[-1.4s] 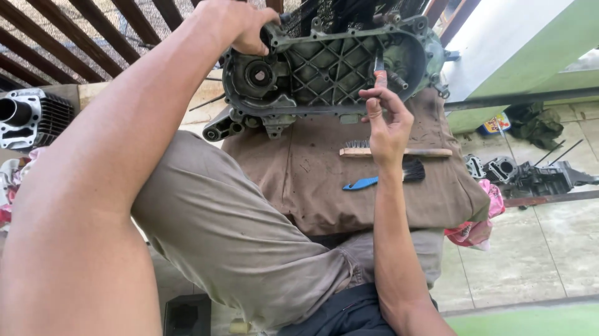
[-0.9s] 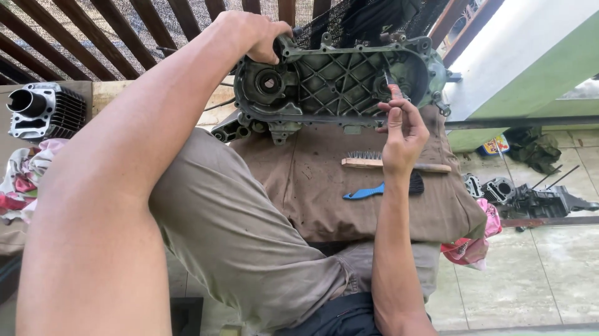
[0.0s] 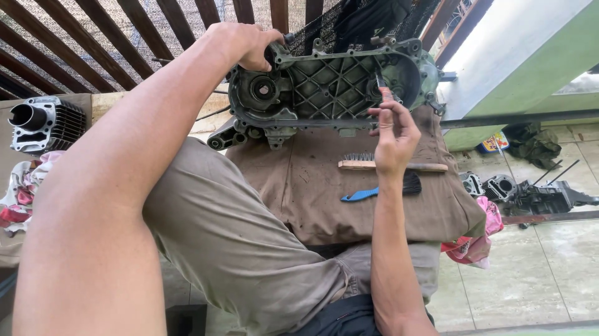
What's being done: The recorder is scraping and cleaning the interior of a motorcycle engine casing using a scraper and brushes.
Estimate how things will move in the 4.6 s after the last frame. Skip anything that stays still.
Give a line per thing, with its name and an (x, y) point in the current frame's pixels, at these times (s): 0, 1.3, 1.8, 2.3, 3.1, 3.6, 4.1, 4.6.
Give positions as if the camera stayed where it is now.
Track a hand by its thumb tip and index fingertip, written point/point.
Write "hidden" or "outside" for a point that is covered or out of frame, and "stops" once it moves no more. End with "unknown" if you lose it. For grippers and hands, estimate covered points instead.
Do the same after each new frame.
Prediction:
scraper knife with orange handle: (385, 91) (374, 94) (384, 94) (382, 92) (382, 91) (385, 93) (399, 86) (396, 81)
left hand: (270, 72)/(279, 40) (285, 72)/(273, 41) (285, 72)/(279, 40) (285, 72)/(279, 43) (283, 74)/(279, 44) (282, 76)/(280, 46) (280, 76)/(275, 42) (281, 71)/(273, 41)
right hand: (382, 109)/(381, 103) (373, 118)/(367, 111) (384, 113)/(377, 109) (375, 114)/(371, 108) (384, 115)/(376, 109) (392, 115)/(382, 109) (414, 107)/(418, 83) (404, 88)/(404, 80)

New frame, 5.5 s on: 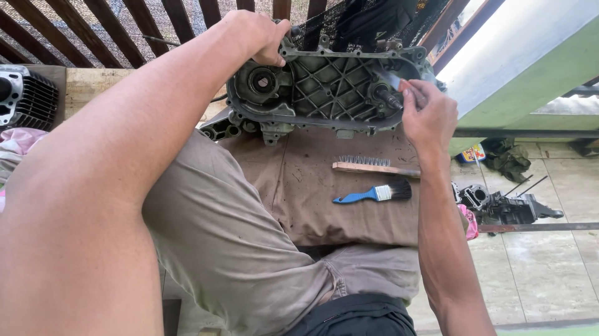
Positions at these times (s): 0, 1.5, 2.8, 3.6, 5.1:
left hand: (284, 69)/(277, 32) (280, 66)/(282, 30) (286, 51)/(268, 43) (283, 63)/(281, 29) (282, 64)/(282, 28)

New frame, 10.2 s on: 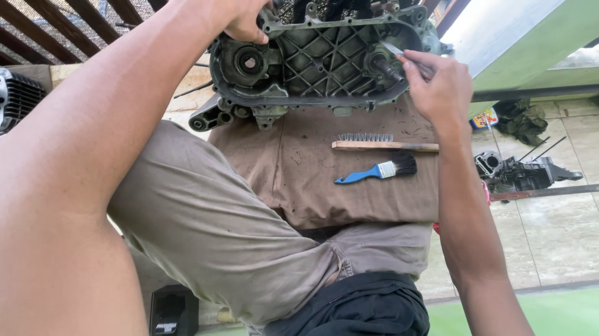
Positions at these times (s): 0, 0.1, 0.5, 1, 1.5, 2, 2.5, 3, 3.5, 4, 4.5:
left hand: (264, 44)/(264, 9) (266, 40)/(268, 8) (262, 44)/(265, 11) (268, 39)/(255, 22) (264, 40)/(255, 21) (265, 39)/(258, 13) (264, 40)/(263, 7) (263, 41)/(264, 6) stops
right hand: (409, 64)/(407, 51) (414, 60)/(413, 49) (407, 62)/(406, 47) (408, 60)/(406, 49) (412, 57)/(411, 51) (410, 57)/(406, 45) (406, 53)/(404, 40) (408, 53)/(406, 40) (402, 61)/(402, 48) (407, 56)/(404, 46) (407, 58)/(398, 51)

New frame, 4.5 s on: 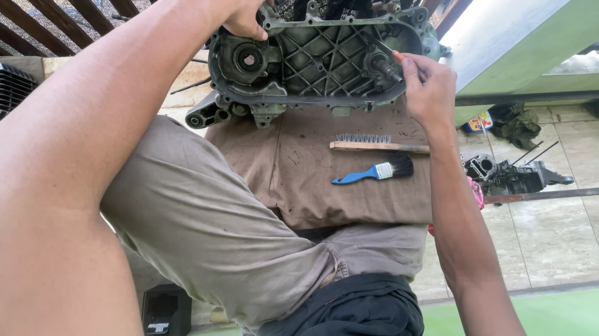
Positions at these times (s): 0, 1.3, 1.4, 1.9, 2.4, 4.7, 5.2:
right hand: (405, 61)/(397, 54) (406, 72)/(403, 53) (410, 76)/(402, 54) (408, 72)/(402, 51) (419, 65)/(413, 47) (412, 50)/(401, 44) (407, 44)/(400, 35)

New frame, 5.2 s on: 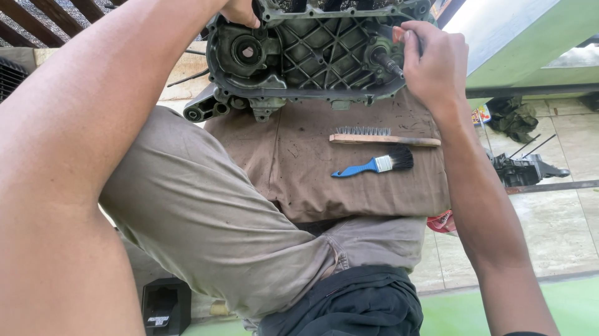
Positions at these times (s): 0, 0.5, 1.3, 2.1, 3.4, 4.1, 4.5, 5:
scraper knife with orange handle: (397, 35) (407, 44) (406, 42) (385, 55) (361, 59) (372, 66) (373, 65) (376, 63)
right hand: (411, 34)/(404, 24) (413, 54)/(414, 38) (411, 49)/(412, 38) (391, 72)/(394, 58) (355, 76)/(357, 68) (368, 83)/(379, 71) (368, 83)/(379, 66) (369, 80)/(380, 59)

